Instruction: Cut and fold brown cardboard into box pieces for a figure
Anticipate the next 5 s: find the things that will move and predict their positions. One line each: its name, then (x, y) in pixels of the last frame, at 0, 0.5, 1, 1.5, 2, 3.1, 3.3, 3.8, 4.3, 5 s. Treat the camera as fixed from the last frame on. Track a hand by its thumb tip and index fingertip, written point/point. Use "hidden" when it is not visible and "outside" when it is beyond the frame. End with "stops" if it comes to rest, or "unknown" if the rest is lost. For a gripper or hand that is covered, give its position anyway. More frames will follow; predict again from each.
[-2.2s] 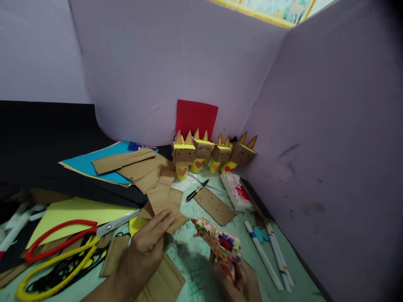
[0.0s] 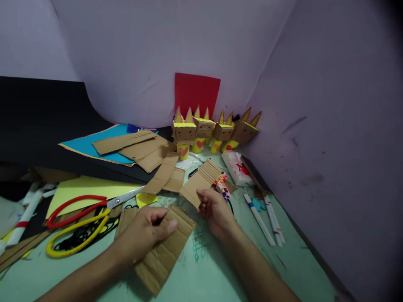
ribbed brown cardboard strip: (201, 182) (200, 185) (195, 187) stops
creased brown cardboard strip: (164, 250) (170, 258) (171, 254) (173, 250) (174, 247) (174, 247) (173, 248) stops
left hand: (180, 224)/(172, 238) (187, 230)/(173, 237) (180, 218)/(168, 238) (178, 218)/(175, 230) (178, 226)/(177, 230) (178, 224)/(177, 229) (179, 223)/(176, 229) stops
right hand: (197, 190)/(202, 194) (196, 194)/(198, 197) (192, 196)/(194, 197) (190, 198)/(191, 199) (192, 195)/(193, 196) (191, 197)/(192, 196) (190, 197)/(192, 196) (191, 197)/(191, 194) (193, 196)/(193, 195) (191, 199)/(191, 197)

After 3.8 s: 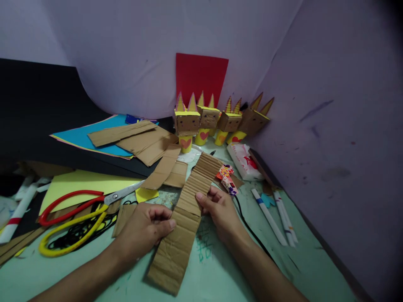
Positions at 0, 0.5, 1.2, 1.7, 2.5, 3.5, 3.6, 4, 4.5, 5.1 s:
ribbed brown cardboard strip: (199, 183) (201, 182) (200, 184) (203, 181) (230, 241) (232, 242) stops
left hand: (181, 223)/(177, 229) (182, 222)/(176, 228) (181, 220)/(175, 227) (178, 218)/(174, 223) (183, 279)/(191, 238) (171, 267)/(196, 248) (172, 268)/(196, 248) (176, 258)/(194, 250) (179, 266)/(194, 253) (167, 279)/(194, 261)

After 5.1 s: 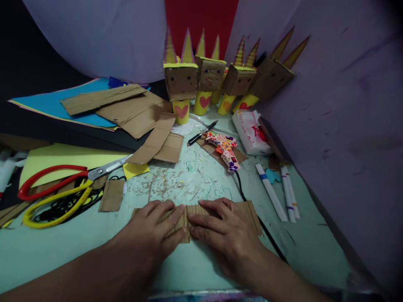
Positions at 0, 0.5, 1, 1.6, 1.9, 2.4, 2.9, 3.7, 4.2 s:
ribbed brown cardboard strip: (224, 220) (224, 220) (223, 221) (221, 224) (225, 224) (222, 237) (223, 239) (224, 228) (225, 230)
creased brown cardboard strip: (159, 225) (160, 226) (159, 226) (158, 228) (160, 228) (162, 241) (159, 218) (164, 214) (166, 216)
left hand: (158, 247)/(185, 232) (172, 248)/(186, 226) (167, 241)/(186, 211) (173, 233)/(181, 207) (170, 235)/(180, 216) (169, 223)/(177, 231) (163, 245)/(177, 242) (164, 225)/(182, 219) (168, 227)/(183, 227)
right hand: (206, 236)/(187, 232) (206, 235)/(190, 237) (203, 235)/(186, 220) (203, 236)/(197, 212) (204, 231)/(197, 208) (201, 218)/(195, 222) (201, 252)/(193, 244) (197, 240)/(193, 227) (195, 241)/(193, 229)

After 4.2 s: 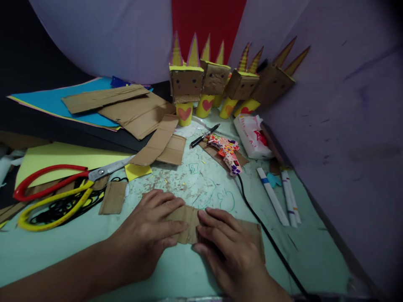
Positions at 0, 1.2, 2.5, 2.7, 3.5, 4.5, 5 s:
creased brown cardboard strip: (170, 218) (168, 219) (165, 221) (165, 222) (165, 220) (164, 221) (161, 220)
left hand: (172, 229)/(187, 229) (172, 247)/(193, 232) (176, 246)/(195, 229) (174, 243)/(193, 225) (172, 238)/(191, 230) (170, 245)/(184, 239) (170, 247)/(184, 236)
right hand: (199, 244)/(197, 232) (201, 242)/(193, 239) (203, 247)/(188, 223) (204, 245)/(188, 224) (203, 241)/(189, 228) (209, 254)/(204, 257) unknown

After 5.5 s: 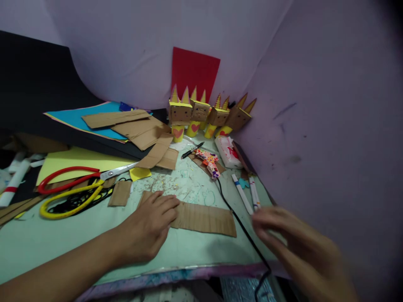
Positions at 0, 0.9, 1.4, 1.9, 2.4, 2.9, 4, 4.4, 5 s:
left hand: (166, 225)/(181, 219) (165, 222)/(183, 215) (165, 223)/(182, 209) (169, 222)/(185, 214) (171, 221)/(183, 217) (169, 222)/(181, 223) (173, 218)/(172, 225) (173, 222)/(174, 227) (171, 217)/(177, 223)
right hand: (253, 219)/(246, 209) (248, 202)/(241, 204) (192, 219)/(182, 211) (192, 219)/(180, 210) (190, 221)/(180, 215) (191, 221)/(178, 215) (191, 221)/(184, 221) (191, 220)/(184, 220) (189, 218)/(181, 219)

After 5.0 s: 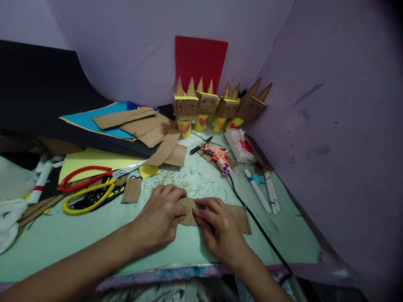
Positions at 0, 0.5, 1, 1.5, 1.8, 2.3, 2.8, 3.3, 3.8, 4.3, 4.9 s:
ribbed brown cardboard strip: (222, 216) (218, 216) (218, 217) (223, 226) (225, 224) (212, 222) (215, 226) (221, 231) (220, 195) (195, 158) (183, 153)
creased brown cardboard strip: (173, 208) (170, 210) (170, 209) (175, 216) (174, 212) (152, 219) (157, 220) (161, 224) (165, 214) (187, 210) (189, 207)
left hand: (181, 213)/(187, 220) (173, 224)/(189, 213) (175, 220)/(182, 217) (174, 224)/(182, 224) (176, 221)/(187, 219) (168, 230)/(175, 227) (164, 211)/(173, 216) (162, 203)/(164, 208) (175, 201)/(174, 203) (185, 178)/(182, 184) (182, 179)/(177, 186)
right hand: (200, 215)/(191, 216) (207, 229)/(205, 203) (207, 228)/(205, 202) (199, 204)/(191, 201) (208, 215)/(205, 212) (202, 232)/(198, 220) (197, 236)/(187, 224) (218, 262)/(211, 264) (221, 244)/(214, 246) (193, 176)/(192, 158) (199, 170)/(197, 167)

